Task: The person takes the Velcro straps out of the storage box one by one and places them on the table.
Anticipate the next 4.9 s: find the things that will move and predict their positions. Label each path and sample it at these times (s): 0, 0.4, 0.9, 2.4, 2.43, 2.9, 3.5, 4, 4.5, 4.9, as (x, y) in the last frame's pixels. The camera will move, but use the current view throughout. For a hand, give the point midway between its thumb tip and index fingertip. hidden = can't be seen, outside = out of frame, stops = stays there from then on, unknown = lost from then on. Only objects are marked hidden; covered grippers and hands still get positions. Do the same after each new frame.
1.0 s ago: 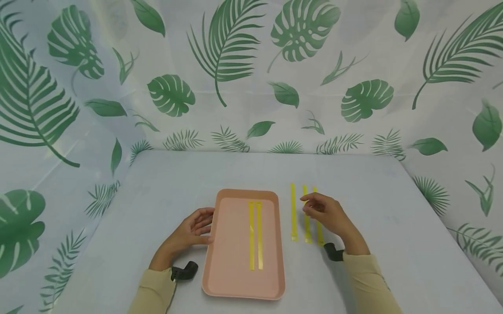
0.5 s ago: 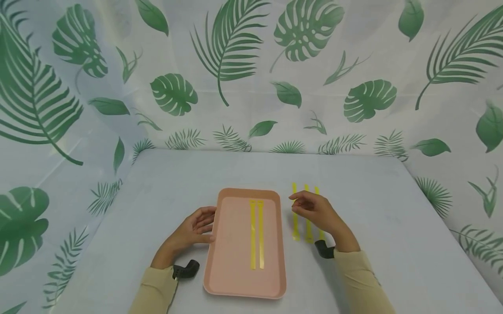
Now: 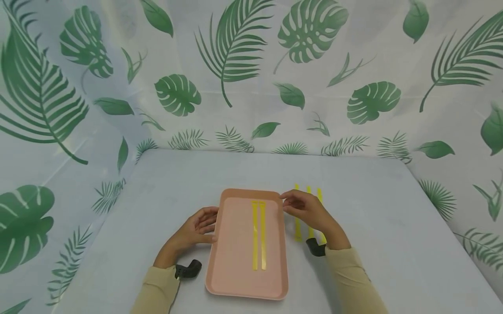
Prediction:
yellow Velcro strap: (255, 235) (255, 235) (255, 235) (254, 235) (254, 235) (254, 232) (255, 210) (258, 198) (266, 200) (275, 204)
right hand: (290, 204) (281, 206) (270, 212) (263, 223) (263, 223) (264, 223) (263, 210) (267, 205) (275, 204) (283, 204)

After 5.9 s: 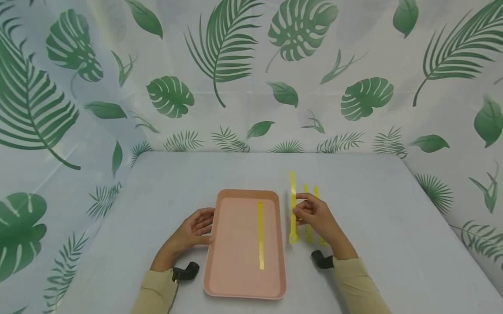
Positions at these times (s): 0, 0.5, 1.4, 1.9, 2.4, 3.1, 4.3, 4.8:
yellow Velcro strap: (293, 208) (307, 208) (324, 208) (329, 211) stops
right hand: (302, 204) (316, 203) (331, 204) (337, 208) (338, 214) (335, 206) (303, 208) (289, 211)

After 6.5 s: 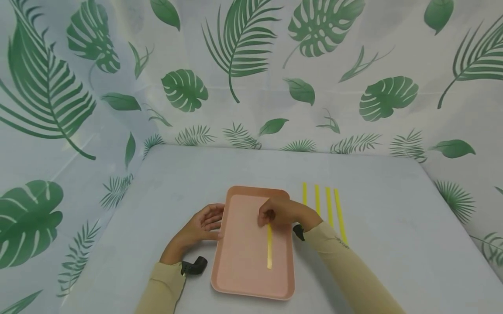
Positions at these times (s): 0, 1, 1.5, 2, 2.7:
yellow Velcro strap: (270, 234) (262, 221) (272, 208) (283, 203) (307, 202)
right hand: (278, 220) (274, 219) (282, 212) (290, 201) (315, 199)

